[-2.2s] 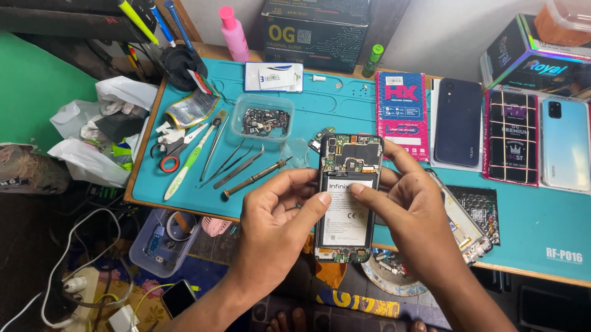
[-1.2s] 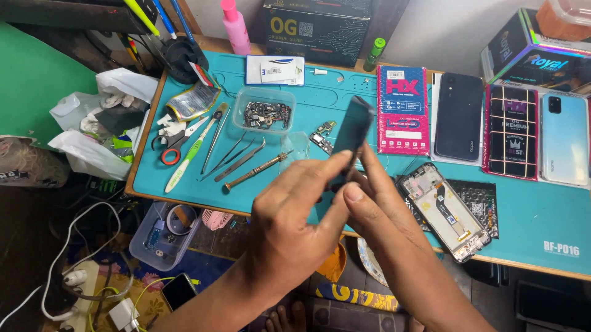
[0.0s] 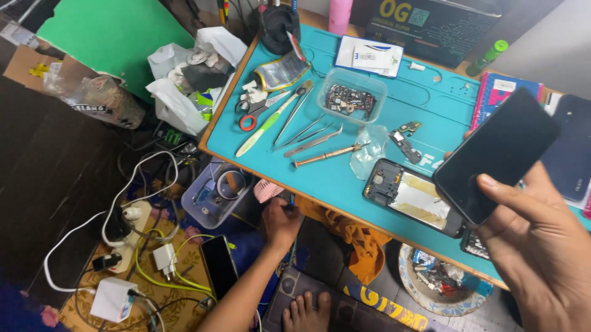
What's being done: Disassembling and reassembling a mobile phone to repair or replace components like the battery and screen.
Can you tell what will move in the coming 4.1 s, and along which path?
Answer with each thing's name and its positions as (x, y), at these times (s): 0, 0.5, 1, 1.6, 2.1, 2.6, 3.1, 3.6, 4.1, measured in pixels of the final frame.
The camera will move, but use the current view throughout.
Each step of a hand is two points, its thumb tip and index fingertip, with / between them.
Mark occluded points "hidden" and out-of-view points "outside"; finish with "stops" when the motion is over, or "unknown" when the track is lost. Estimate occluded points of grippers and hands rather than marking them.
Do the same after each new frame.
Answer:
opened black Infinix phone: (497, 155) (478, 168) (446, 165) (426, 174) (430, 172) (429, 173) (419, 173) stops
teal charging cable: (291, 205) (298, 228) (344, 220) (350, 229) (349, 232) (348, 226) (350, 222) (355, 218) (357, 217)
left hand: (297, 210)/(287, 207) (295, 233)/(302, 231) (356, 224)/(353, 212) (367, 229)/(364, 220) (368, 231)/(365, 222) (359, 229)/(355, 205) (341, 219)/(334, 196) (348, 227)/(334, 192) (346, 226)/(334, 191)
right hand: (486, 192)/(495, 136) (490, 188)/(479, 163) (430, 193)/(454, 143) (409, 199)/(436, 152) (402, 207)/(444, 154) (396, 205)/(448, 154) (388, 204)/(435, 159) stops

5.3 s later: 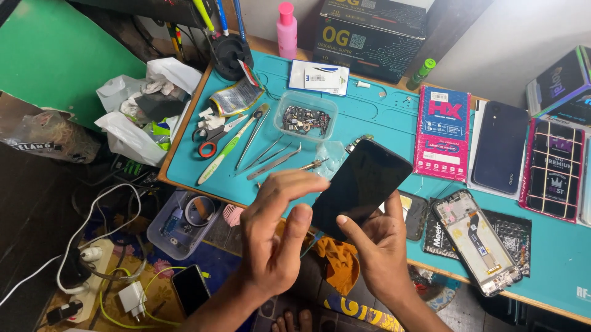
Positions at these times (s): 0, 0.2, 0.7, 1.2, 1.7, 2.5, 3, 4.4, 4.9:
opened black Infinix phone: (360, 189) (370, 192) (370, 196) (368, 198) (367, 200) (356, 194) (363, 189) stops
teal charging cable: (310, 244) (289, 265) (302, 260) (300, 262) (302, 263) (312, 243) (316, 242) stops
left hand: (308, 209)/(326, 187) (369, 167)/(408, 169) (383, 158)/(406, 173) (373, 158)/(397, 167) (373, 160)/(395, 169) (319, 208)/(321, 179) (307, 252)/(286, 220) (316, 251)/(302, 221) (316, 250)/(301, 216)
right hand: (341, 223)/(371, 172) (335, 229)/(360, 176) (336, 231)/(360, 179) (336, 233)/(358, 181) (336, 234)/(358, 180) (338, 228)/(360, 176) (344, 224)/(369, 174) stops

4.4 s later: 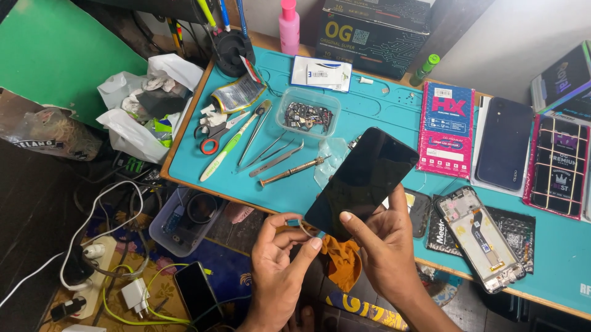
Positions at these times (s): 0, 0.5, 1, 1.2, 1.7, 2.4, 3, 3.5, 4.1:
opened black Infinix phone: (362, 184) (365, 184) (368, 182) (368, 182) (388, 171) (374, 178) stops
left hand: (317, 247)/(303, 217) (317, 246)/(303, 212) (315, 245)/(302, 209) (314, 244)/(303, 211) (320, 242)/(305, 213) (323, 239)/(310, 210) (322, 241)/(311, 211) (321, 242)/(310, 210) (310, 240)/(300, 204)
right hand: (344, 220)/(371, 167) (347, 221)/(376, 168) (347, 220)/(377, 168) (348, 220)/(379, 168) (364, 208)/(403, 156) (359, 206)/(382, 158) (357, 212)/(385, 158) (352, 215)/(379, 163) (351, 219)/(387, 165)

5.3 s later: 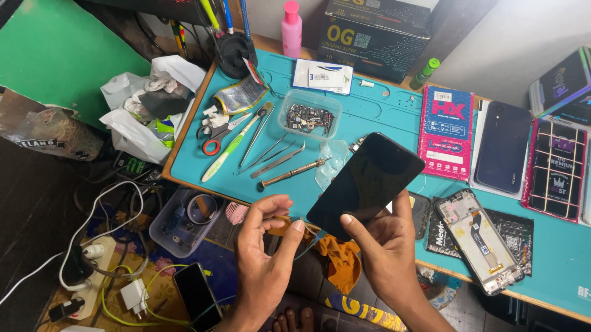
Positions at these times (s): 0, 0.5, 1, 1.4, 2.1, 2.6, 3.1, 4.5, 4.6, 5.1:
opened black Infinix phone: (366, 186) (369, 183) (367, 183) (368, 183) (368, 183) (367, 184) (372, 181) (400, 214) (395, 214) (369, 196)
teal charging cable: (309, 245) (321, 234) (321, 234) (321, 234) (321, 233) (321, 232) (320, 232) hidden hidden hidden
left hand: (299, 229)/(289, 201) (319, 248)/(306, 205) (317, 247)/(306, 206) (316, 246)/(305, 206) (317, 245)/(305, 206) (318, 243)/(307, 207) (319, 240)/(308, 207) (290, 254)/(289, 235) (318, 256)/(323, 250) (327, 239)/(335, 229)
right hand: (345, 224)/(375, 172) (350, 221)/(380, 169) (349, 221)/(378, 170) (350, 221)/(378, 171) (349, 220)/(379, 168) (347, 221)/(378, 169) (352, 219)/(381, 174) (432, 172)/(350, 169) (432, 173)/(350, 162) (400, 190)/(365, 167)

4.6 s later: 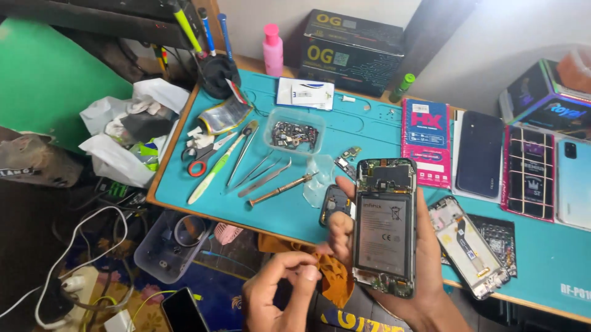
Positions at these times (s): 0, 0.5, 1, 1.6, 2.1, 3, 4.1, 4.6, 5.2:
opened black Infinix phone: (384, 227) (358, 210) (356, 280) (351, 255) (350, 255) (351, 255) stops
left hand: (311, 272)/(316, 265) (319, 255)/(327, 244) (297, 240)/(307, 246) (306, 249)/(315, 226) (305, 251)/(310, 227) (307, 251)/(311, 225) (308, 255)/(313, 230) (309, 257)/(313, 234) (310, 256)/(313, 235)
right hand: (416, 185)/(338, 177) (387, 203)/(353, 181) (404, 228)/(350, 219) (337, 247)/(334, 217) (330, 259)/(336, 218) (330, 254)/(340, 225) (331, 256)/(344, 228) stops

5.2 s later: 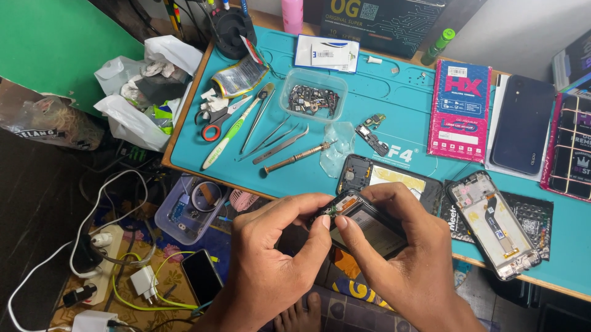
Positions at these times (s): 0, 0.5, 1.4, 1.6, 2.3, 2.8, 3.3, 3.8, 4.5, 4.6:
opened black Infinix phone: (368, 230) (367, 231) (366, 230) (366, 231) (365, 231) (359, 233) (379, 176) (384, 174) (374, 176) (375, 177)
left hand: (323, 224)/(327, 202) (323, 227)/(327, 203) (323, 229)/(327, 204) (324, 228)/(328, 206) (322, 226)/(328, 207) (316, 217)/(322, 204) (305, 209)/(317, 200) (325, 223)/(326, 215) (363, 260)/(366, 227) (363, 263)/(366, 224)
right hand: (344, 228)/(360, 201) (343, 228)/(361, 201) (341, 229)/(359, 203) (341, 229)/(359, 202) (340, 229)/(360, 201) (352, 222)/(346, 196) (416, 190)/(415, 152) (429, 188)/(422, 156) (401, 210)/(381, 144) (403, 209)/(380, 147)

